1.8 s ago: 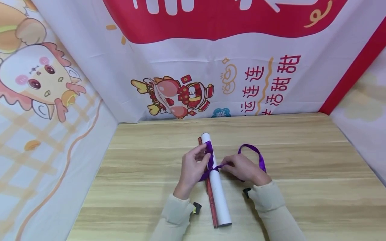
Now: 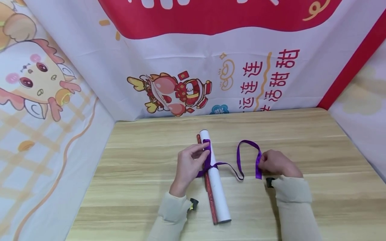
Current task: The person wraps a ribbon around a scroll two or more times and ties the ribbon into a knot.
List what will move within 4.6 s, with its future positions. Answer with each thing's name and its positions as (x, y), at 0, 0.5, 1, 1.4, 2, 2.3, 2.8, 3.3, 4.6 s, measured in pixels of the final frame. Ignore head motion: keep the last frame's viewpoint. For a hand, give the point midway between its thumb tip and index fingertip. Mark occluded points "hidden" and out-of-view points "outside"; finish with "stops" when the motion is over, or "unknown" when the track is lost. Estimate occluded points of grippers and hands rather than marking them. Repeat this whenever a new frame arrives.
purple satin ribbon: (218, 164) (218, 164) (218, 164) (218, 164) (216, 164) (216, 164) (210, 166) stops
right hand: (259, 166) (255, 160) (255, 160) (254, 160) (229, 145) (224, 147) (204, 149) (217, 162) (199, 209)

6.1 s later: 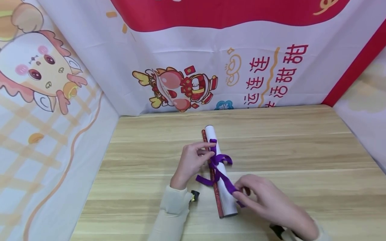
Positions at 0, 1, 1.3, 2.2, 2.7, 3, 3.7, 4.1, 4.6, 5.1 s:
right hand: (229, 195) (206, 186) (214, 177) (216, 189) (223, 174) (215, 183) (217, 158) (218, 159) stops

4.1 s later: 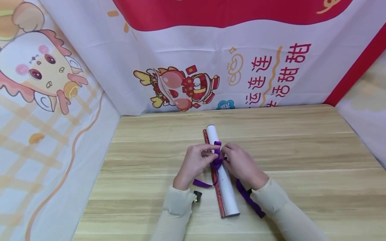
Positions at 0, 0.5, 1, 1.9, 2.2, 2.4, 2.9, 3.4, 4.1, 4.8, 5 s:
left hand: (216, 151) (215, 151) (214, 151) (214, 151) (214, 151) (214, 151) (211, 150) (207, 155) (205, 158) stops
right hand: (220, 159) (220, 160) (219, 162) (217, 155) (218, 155) (218, 154) (227, 149) (236, 151) (232, 146) (228, 159) (225, 159)

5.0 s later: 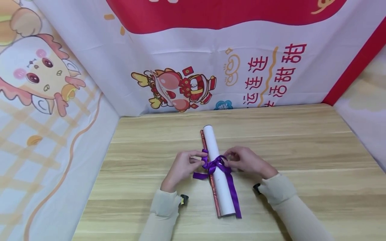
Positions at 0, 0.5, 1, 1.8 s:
right hand: (222, 159) (225, 158) (230, 149) (232, 149)

